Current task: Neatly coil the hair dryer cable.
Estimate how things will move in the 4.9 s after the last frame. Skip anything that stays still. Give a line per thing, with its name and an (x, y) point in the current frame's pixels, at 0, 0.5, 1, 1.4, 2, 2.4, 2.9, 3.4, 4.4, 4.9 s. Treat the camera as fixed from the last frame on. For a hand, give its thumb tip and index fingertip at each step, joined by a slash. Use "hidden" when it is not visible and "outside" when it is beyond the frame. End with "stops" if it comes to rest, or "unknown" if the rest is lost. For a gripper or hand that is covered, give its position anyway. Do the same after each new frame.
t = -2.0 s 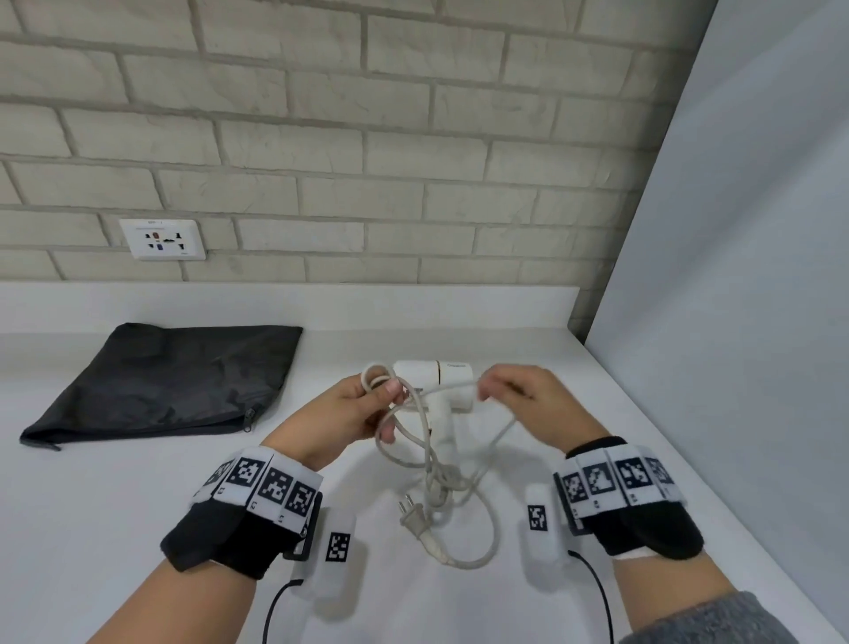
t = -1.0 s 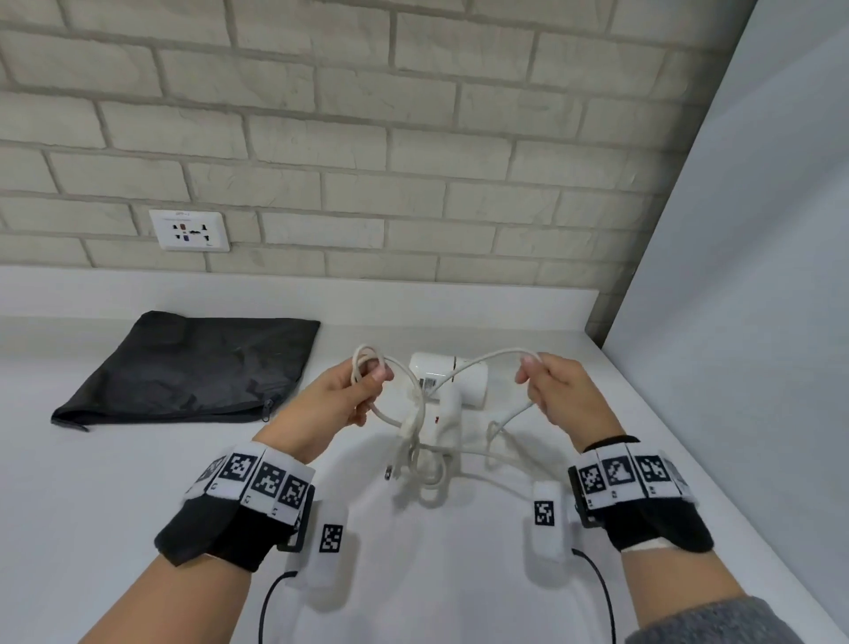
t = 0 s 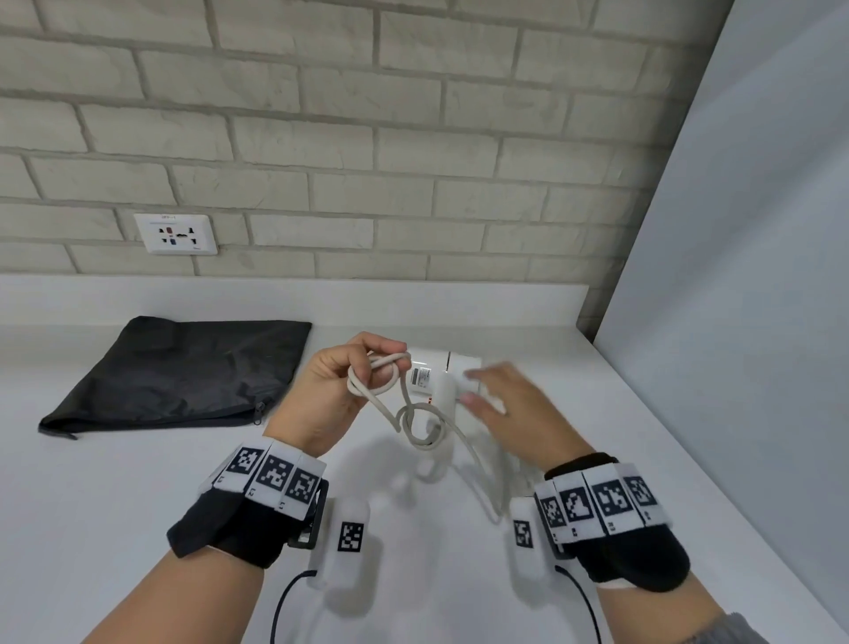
white hair dryer with cable: (442, 396) (442, 384) (443, 387) (479, 406) (470, 412) (486, 411) (492, 414) (534, 424) (512, 454) (531, 424)
left hand: (394, 376)/(363, 387) (401, 346)/(398, 340) (311, 319)/(335, 303) (276, 386)/(305, 371) (443, 332)/(450, 350) (439, 291)/(445, 308) (256, 336)/(279, 328) (317, 483)/(321, 482) (408, 378)/(402, 386) (513, 374)/(526, 384)
right hand: (461, 393)/(465, 360) (382, 441)/(385, 410) (501, 372)/(487, 371) (571, 339)/(550, 339) (541, 344)/(524, 348) (569, 349)/(548, 353) (584, 329)/(568, 339) (602, 316)/(580, 320) (583, 339)/(568, 343) (587, 317)/(563, 323)

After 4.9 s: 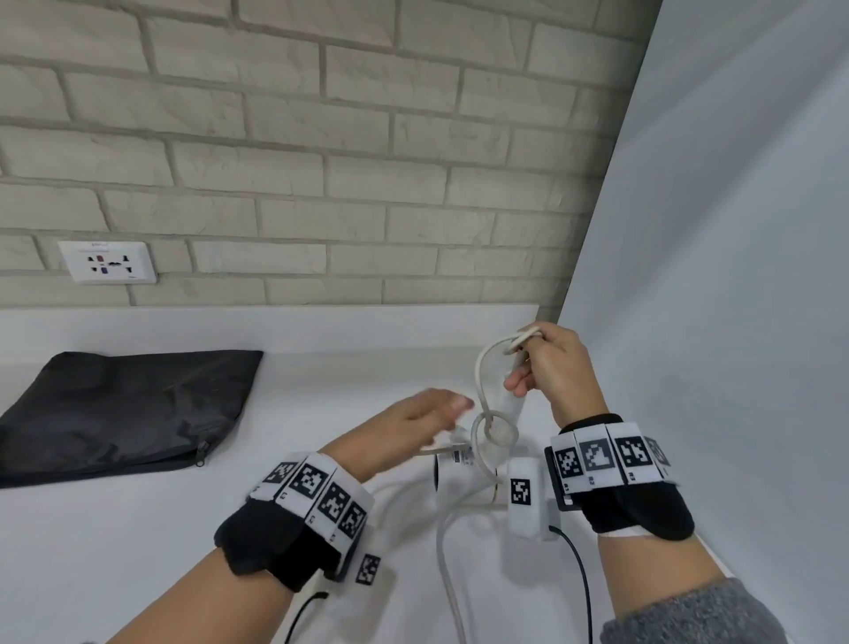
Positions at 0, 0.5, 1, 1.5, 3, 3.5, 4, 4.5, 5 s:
white hair dryer with cable: (484, 449) (497, 460) (498, 455) (492, 454) (474, 460) (449, 463) (431, 469) (427, 470) (413, 466)
left hand: (463, 400)/(477, 409) (489, 415)/(495, 459) (438, 366)/(445, 376) (464, 242)/(473, 242) (482, 331)/(482, 345) (412, 295)/(421, 317) (448, 323)/(448, 350) (283, 293)/(284, 289) (413, 329)/(427, 320)
right hand: (532, 341)/(510, 347) (523, 355)/(504, 351) (520, 347)/(498, 362) (448, 355)/(469, 349) (498, 344)/(488, 341) (507, 364)/(496, 370) (448, 376)/(459, 377) (491, 385)/(504, 387) (458, 363)/(466, 365)

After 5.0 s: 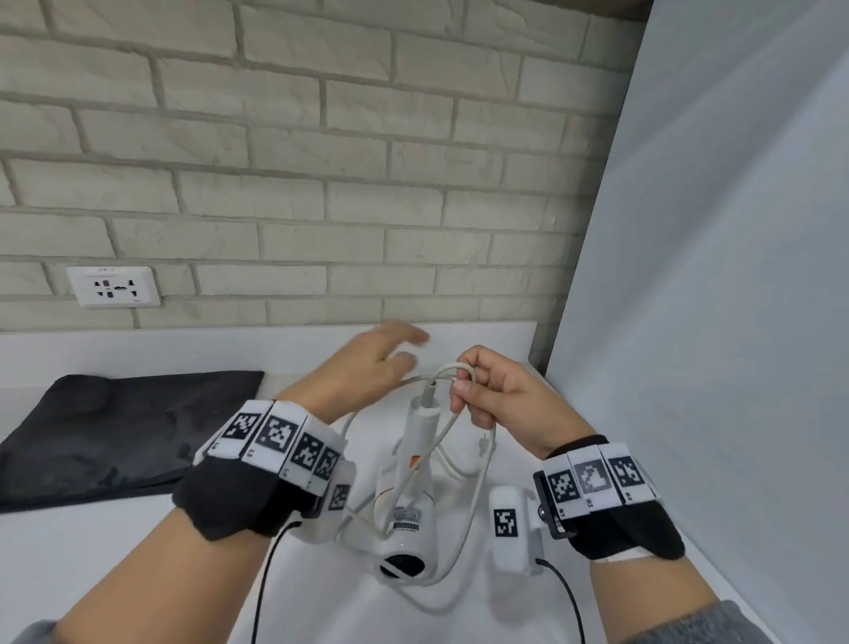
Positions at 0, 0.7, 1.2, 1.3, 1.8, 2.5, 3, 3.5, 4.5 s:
white hair dryer with cable: (411, 486) (436, 492) (435, 495) (433, 497) (433, 495) (428, 498) (440, 500) (454, 434) (361, 494)
left hand: (410, 350)/(424, 340) (182, 355)/(193, 360) (410, 362)/(430, 321) (462, 374)/(479, 349) (227, 252)/(250, 261) (444, 375)/(467, 345) (327, 339)/(329, 368) (380, 558)/(387, 493) (360, 313)/(361, 349)
right hand: (455, 383)/(462, 385) (525, 396)/(535, 397) (470, 369)/(487, 375) (464, 369)/(483, 374) (468, 416)/(491, 410) (465, 387)/(481, 394) (494, 357)/(497, 377) (479, 271)/(468, 284) (376, 296)/(411, 330)

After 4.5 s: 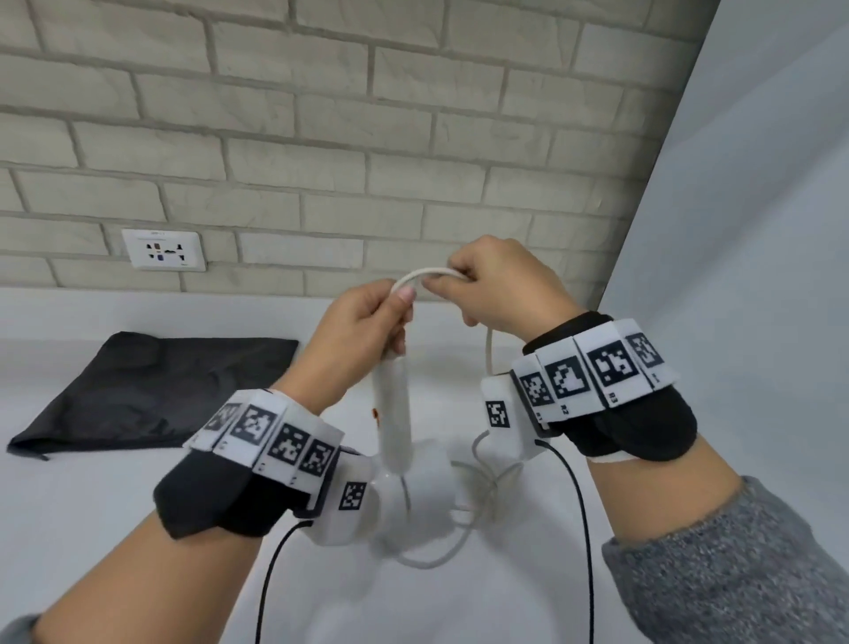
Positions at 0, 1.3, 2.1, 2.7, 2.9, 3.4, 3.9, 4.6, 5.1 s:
white hair dryer with cable: (402, 458) (324, 472) (334, 463) (338, 464) (330, 466) (351, 467) (331, 465) (351, 475) (340, 484)
left hand: (408, 283)/(407, 318) (328, 315)/(328, 348) (329, 294)/(377, 301) (322, 291)/(354, 312) (347, 291)/(371, 316) (385, 319)/(385, 368) (306, 267)/(332, 286) (374, 317)/(421, 318) (336, 287)/(347, 317)
right hand: (425, 266)/(459, 302) (472, 397)/(471, 368) (360, 398)/(341, 407) (426, 413)/(406, 427) (406, 421)/(400, 432) (395, 266)/(421, 280) (362, 452)/(365, 446) (368, 262)/(366, 274) (368, 463)/(351, 443)

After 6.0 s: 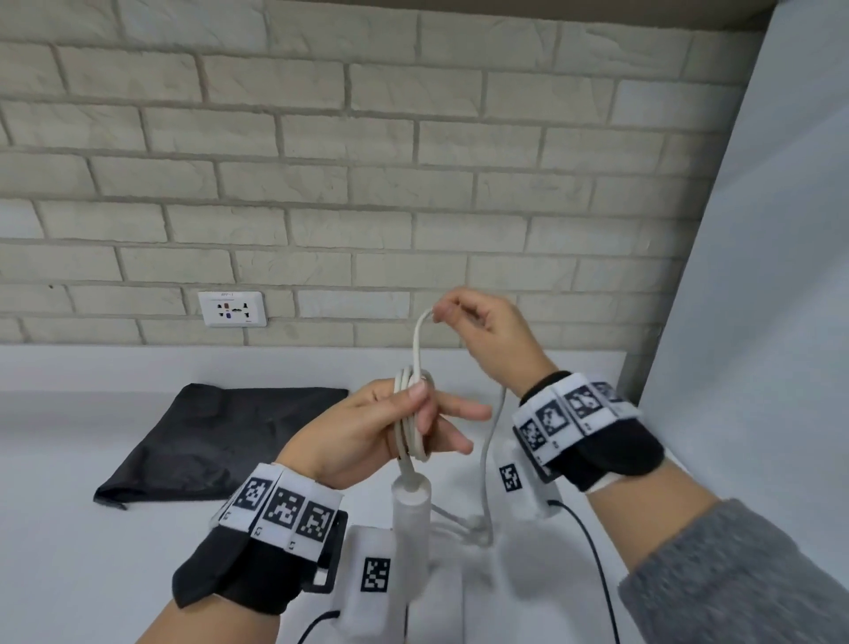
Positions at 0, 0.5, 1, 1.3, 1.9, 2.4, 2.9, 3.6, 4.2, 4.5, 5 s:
white hair dryer with cable: (414, 547) (387, 523) (381, 518) (388, 516) (386, 524) (382, 529) (382, 524) (379, 520) (381, 519) (374, 523) (373, 519)
left hand: (435, 385)/(427, 432) (372, 331)/(380, 364) (429, 361)/(442, 414) (439, 391)/(425, 429) (420, 386)/(429, 418) (412, 376)/(406, 410) (407, 368)/(412, 401) (380, 358)/(386, 389) (376, 360)/(383, 391) (362, 358)/(374, 385) (359, 356)/(370, 381)
right hand: (437, 305)/(430, 321) (425, 509)/(406, 486) (489, 314)/(481, 331) (453, 334)/(447, 365) (437, 390)/(427, 408) (434, 391)/(406, 427) (433, 392)/(412, 385) (475, 399)/(468, 403) (520, 406)/(527, 428) (547, 417)/(553, 433) (557, 416)/(552, 431)

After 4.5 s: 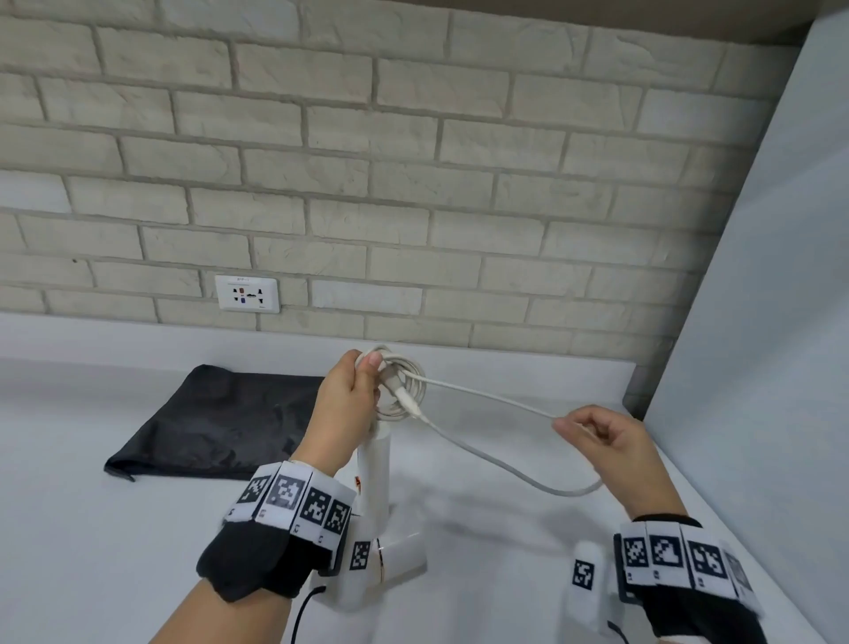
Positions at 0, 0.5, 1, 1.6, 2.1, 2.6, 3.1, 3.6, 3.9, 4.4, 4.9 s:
white hair dryer with cable: (377, 511) (375, 508) (376, 516) (382, 517) (382, 516) (385, 516) (387, 508) (385, 497) (385, 492) (381, 484) (396, 483)
left hand: (375, 349)/(384, 376) (371, 347)/(381, 372) (383, 351)/(394, 380) (381, 355)/(387, 391) (394, 358)/(398, 387) (402, 362)/(402, 382) (392, 349)/(395, 373) (381, 342)/(382, 371) (379, 340)/(386, 367) (369, 341)/(381, 358) (396, 337)/(417, 351)
right hand: (554, 420)/(559, 436) (564, 420)/(558, 435) (468, 404)/(453, 418) (434, 412)/(419, 414) (424, 398)/(413, 387) (411, 407)/(414, 380) (426, 472)/(416, 498) (505, 421)/(479, 423) (510, 454)/(481, 451) (602, 422)/(603, 463) (518, 418)/(510, 372)

